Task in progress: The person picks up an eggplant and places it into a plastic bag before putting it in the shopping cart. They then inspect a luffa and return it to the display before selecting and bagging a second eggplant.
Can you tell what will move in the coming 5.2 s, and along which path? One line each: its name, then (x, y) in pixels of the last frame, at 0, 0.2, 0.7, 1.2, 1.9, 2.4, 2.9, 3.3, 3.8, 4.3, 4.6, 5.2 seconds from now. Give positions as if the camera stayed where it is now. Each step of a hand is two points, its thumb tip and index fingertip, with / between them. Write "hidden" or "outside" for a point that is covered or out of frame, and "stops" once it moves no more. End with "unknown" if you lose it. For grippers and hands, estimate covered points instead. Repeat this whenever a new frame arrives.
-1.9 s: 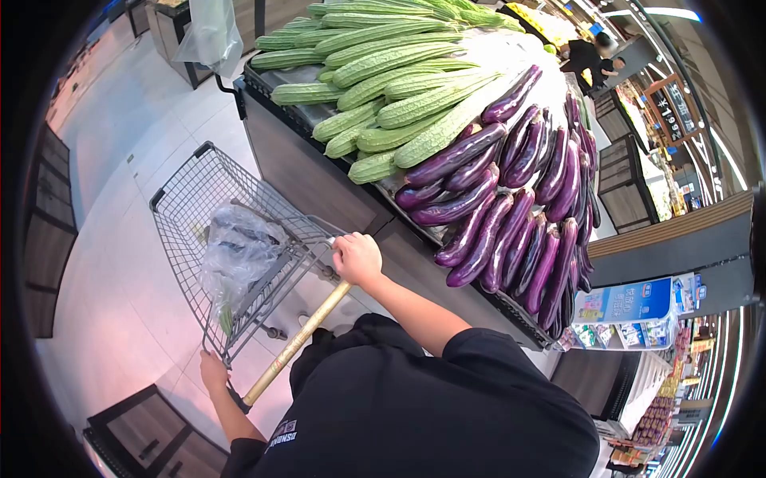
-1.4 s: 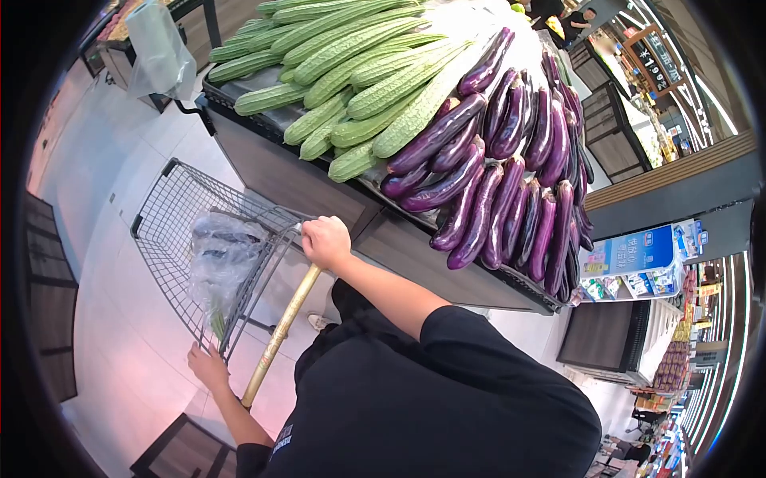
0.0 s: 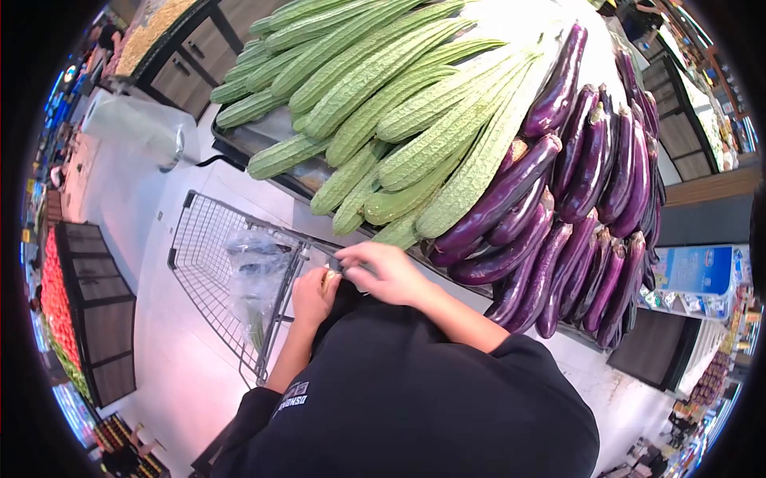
wire shopping cart: (243, 284) (240, 267) (249, 251) stops
pale green ridged luffa: (445, 129) (445, 129) (444, 116) (440, 115) (470, 183) (496, 190) (506, 183) (530, 187) (536, 176) (467, 111) (462, 116) (467, 137)
left hand: (338, 278)/(329, 276) (339, 270)/(324, 271) (432, 166)/(412, 128) (422, 156)/(404, 126) (416, 195)/(479, 218) (438, 208)/(488, 228) (459, 260)/(453, 200) (461, 265)/(460, 200) (468, 264)/(456, 193) (448, 170)/(423, 125) (445, 172)/(420, 130) (419, 206)/(394, 162)
right hand: (353, 275)/(344, 256) (458, 201)/(470, 177) (459, 234)/(470, 209) (461, 204)/(469, 179) (555, 141)/(501, 123) (582, 163)/(528, 124) (549, 198)/(511, 163) (535, 208)/(510, 175) (527, 197)/(518, 163) (486, 200)/(522, 166) (463, 220)/(488, 189) (454, 221)/(463, 196)

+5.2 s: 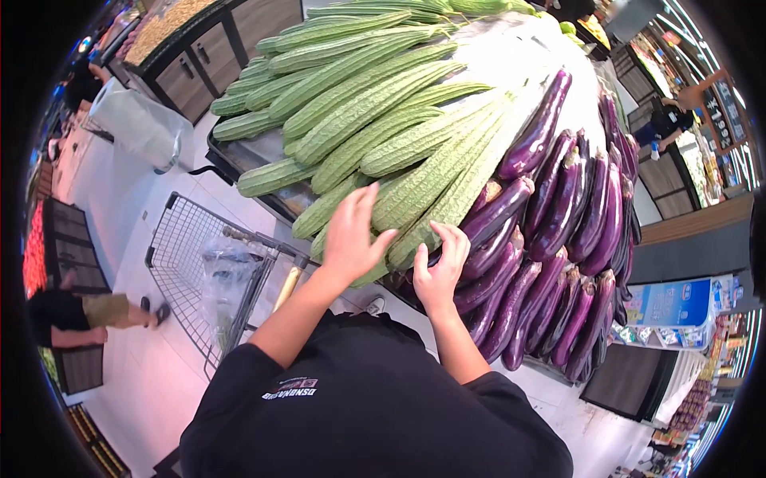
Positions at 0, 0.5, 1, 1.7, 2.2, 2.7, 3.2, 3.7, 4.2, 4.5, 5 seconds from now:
wire shopping cart: (218, 277) (216, 276) (196, 258) (149, 233) (161, 153) stops
darker green ridged luffa: (341, 69) (341, 69) (341, 69) (341, 69) (341, 69) (341, 69) (344, 54) (338, 108) (330, 126) (326, 124) (320, 126)
left hand: (391, 230)/(372, 186) (299, 295)/(286, 285) (270, 270)/(262, 264) (237, 248)/(227, 234) (225, 165)/(222, 153) (322, 87)/(311, 67) (309, 69)/(307, 75) (285, 120)/(313, 149) (281, 129)/(321, 158) (283, 129)/(315, 155) (275, 128)/(315, 163)
right hand: (423, 248)/(434, 224) (417, 255)/(420, 240) (413, 243)/(415, 229) (382, 231)/(393, 216) (368, 191)/(373, 172) (333, 193)/(331, 179) (319, 181)/(318, 167) (351, 96)/(329, 81) (366, 101)/(331, 106) (369, 100)/(330, 100) (355, 100)/(325, 102)

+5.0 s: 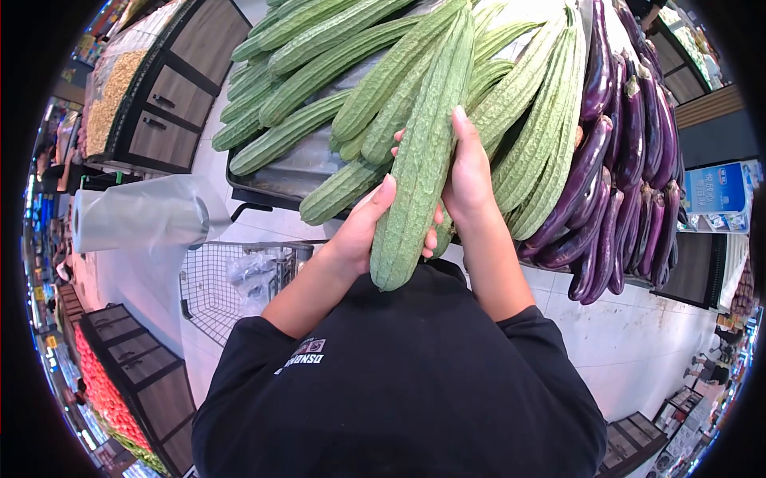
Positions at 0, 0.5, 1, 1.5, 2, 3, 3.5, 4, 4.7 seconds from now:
darker green ridged luffa: (427, 149) (427, 155) (433, 156) (437, 155) (457, 134) (534, 156) (517, 144) (506, 137) (361, 42)
left hand: (374, 171)/(436, 193) (360, 162)/(449, 182) (360, 162)/(452, 186) (362, 163)/(455, 187) (444, 204)/(422, 159) (446, 257)/(444, 177) (426, 221)/(425, 171) (425, 236)/(407, 162) (335, 126)/(306, 85)
right hand: (462, 109)/(412, 115) (458, 112)/(433, 107) (463, 113)/(438, 103) (469, 114)/(441, 102) (494, 115)/(461, 102) (570, 177)/(496, 83) (517, 154)/(494, 110) (476, 142)/(479, 123) (434, 190)/(434, 169)

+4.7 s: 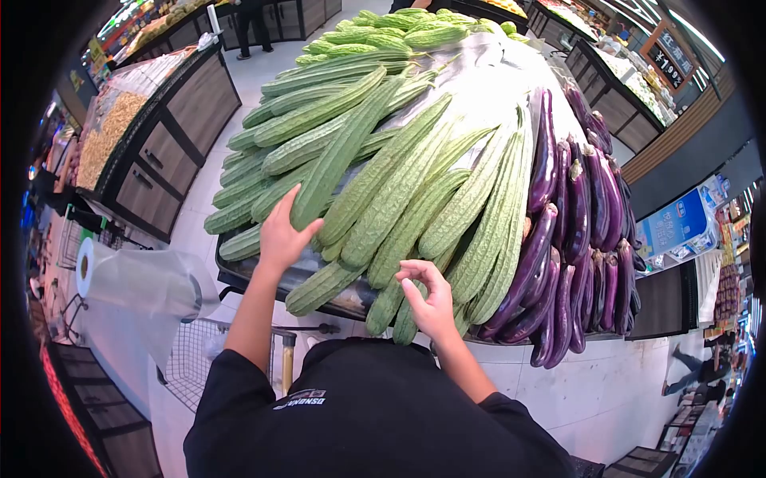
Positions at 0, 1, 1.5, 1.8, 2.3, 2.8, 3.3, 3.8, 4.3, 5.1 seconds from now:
wire shopping cart: (209, 358) (209, 358) (209, 358) (209, 358) (209, 358) (190, 401) (204, 413) (222, 420) (232, 422) (235, 406)
darker green ridged luffa: (343, 146) (357, 192) stops
clear plastic bag: (240, 344) (240, 344) (240, 344) (240, 344) (240, 344) (240, 344) (240, 344) (240, 344) (238, 425) (240, 411)
left hand: (319, 223)/(296, 183) (323, 199)/(312, 164) (322, 199)/(309, 166) (300, 234)/(283, 206) (269, 372)/(259, 365) (278, 401)/(273, 396) (277, 433)/(275, 426) (257, 448)/(253, 444) (269, 437)/(261, 434) (265, 409)/(265, 410)
right hand: (403, 282)/(402, 265) (409, 281)/(409, 268) (410, 285)/(409, 272) (387, 294)/(382, 281) (320, 326)/(315, 317) (269, 372)/(264, 362) (285, 374)/(279, 364) (281, 380)/(279, 375) (301, 397)/(300, 392) (303, 406)/(301, 401)

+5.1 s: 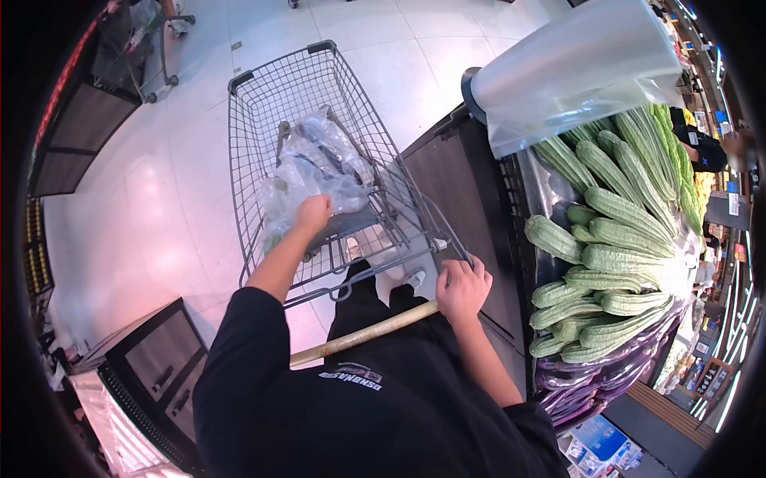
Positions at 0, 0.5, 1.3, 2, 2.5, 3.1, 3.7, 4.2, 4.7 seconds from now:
wire shopping cart: (321, 179) (442, 223) stops
pale green ridged luffa: (622, 329) (622, 329) (622, 329) (622, 329) (622, 329) (622, 329) (622, 329) (622, 329) (624, 294)
clear plastic bag: (317, 189) (417, 240) (480, 251) (463, 264) (497, 239) (501, 252) (468, 250) (481, 243) (488, 239)
left hand: (326, 208)/(324, 209) (474, 329)/(471, 322) (475, 302)/(473, 293) (397, 272)/(399, 262) (532, 324)/(543, 306) (539, 322)/(541, 314) (477, 285)/(482, 289) (494, 291)/(500, 288) (521, 285)/(525, 283)
right hand: (446, 274)/(447, 266) (452, 298)/(454, 273) (577, 303)/(572, 277) (569, 320)/(565, 306) (531, 322)/(553, 289) (561, 297)/(573, 286) (565, 295)/(579, 270) (606, 287)/(635, 273) (632, 289)/(651, 306)

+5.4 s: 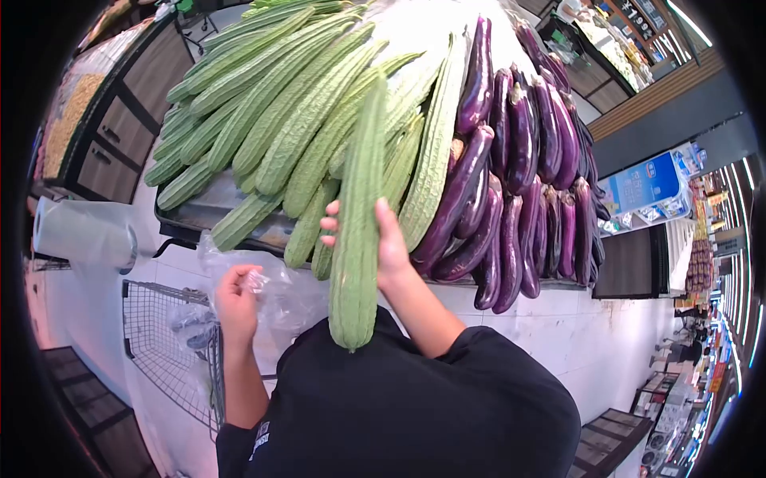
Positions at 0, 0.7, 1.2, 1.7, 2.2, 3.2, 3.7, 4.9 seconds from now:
pale green ridged luffa: (359, 215) (377, 310) (372, 276) (365, 248) (379, 248) (281, 290) (236, 327) (368, 323)
clear plastic bag: (266, 287) (249, 288) (289, 314) (329, 300) (307, 279) (300, 286) (272, 301) (326, 315)
left hand: (255, 275)/(259, 272) (266, 277)/(272, 266) (344, 299)/(356, 287) (388, 368)/(393, 324) (334, 308)/(314, 274) (320, 301)/(296, 279) (275, 316)/(251, 307) (351, 356)/(312, 321)
right hand: (383, 196)/(340, 191) (311, 311)/(325, 267) (326, 317)/(320, 290) (332, 283)/(323, 259) (334, 295)/(329, 251) (320, 319)/(328, 311) (340, 352)/(332, 325) (339, 321)/(314, 331)

